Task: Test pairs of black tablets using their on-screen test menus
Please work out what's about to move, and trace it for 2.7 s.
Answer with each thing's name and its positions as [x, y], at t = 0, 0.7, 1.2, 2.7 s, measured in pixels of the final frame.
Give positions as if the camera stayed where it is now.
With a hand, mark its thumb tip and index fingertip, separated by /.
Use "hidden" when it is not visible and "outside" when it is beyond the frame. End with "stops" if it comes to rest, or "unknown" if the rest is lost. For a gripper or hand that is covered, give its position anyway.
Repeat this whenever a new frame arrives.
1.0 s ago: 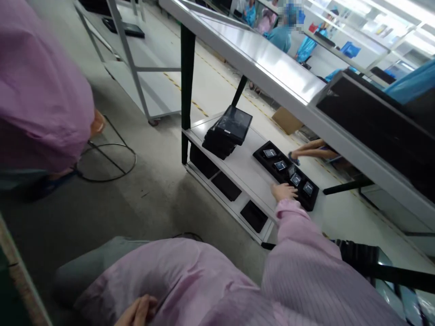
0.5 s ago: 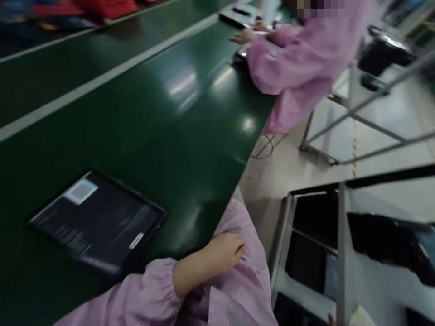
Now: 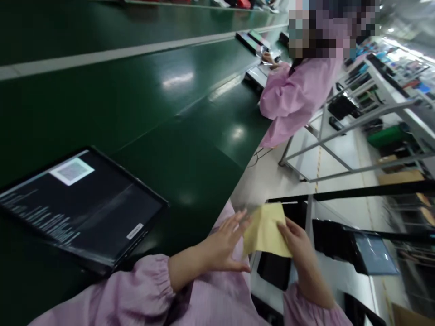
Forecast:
yellow sticker backing sheet: hidden [227, 195] [220, 187] hidden
small purple sticker: hidden [237, 226] [238, 215] [167, 210]
left hand: [253, 273]/[252, 221] [235, 216]/[228, 216] [234, 213]/[231, 211] unknown

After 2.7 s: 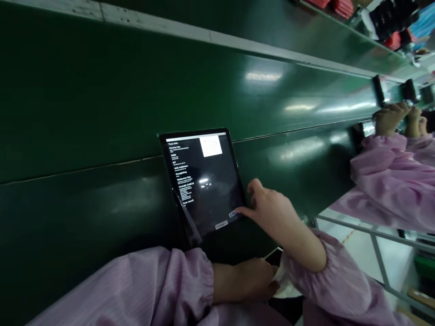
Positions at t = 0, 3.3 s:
right hand: [242, 204]/[247, 192] [223, 210]/[223, 218]

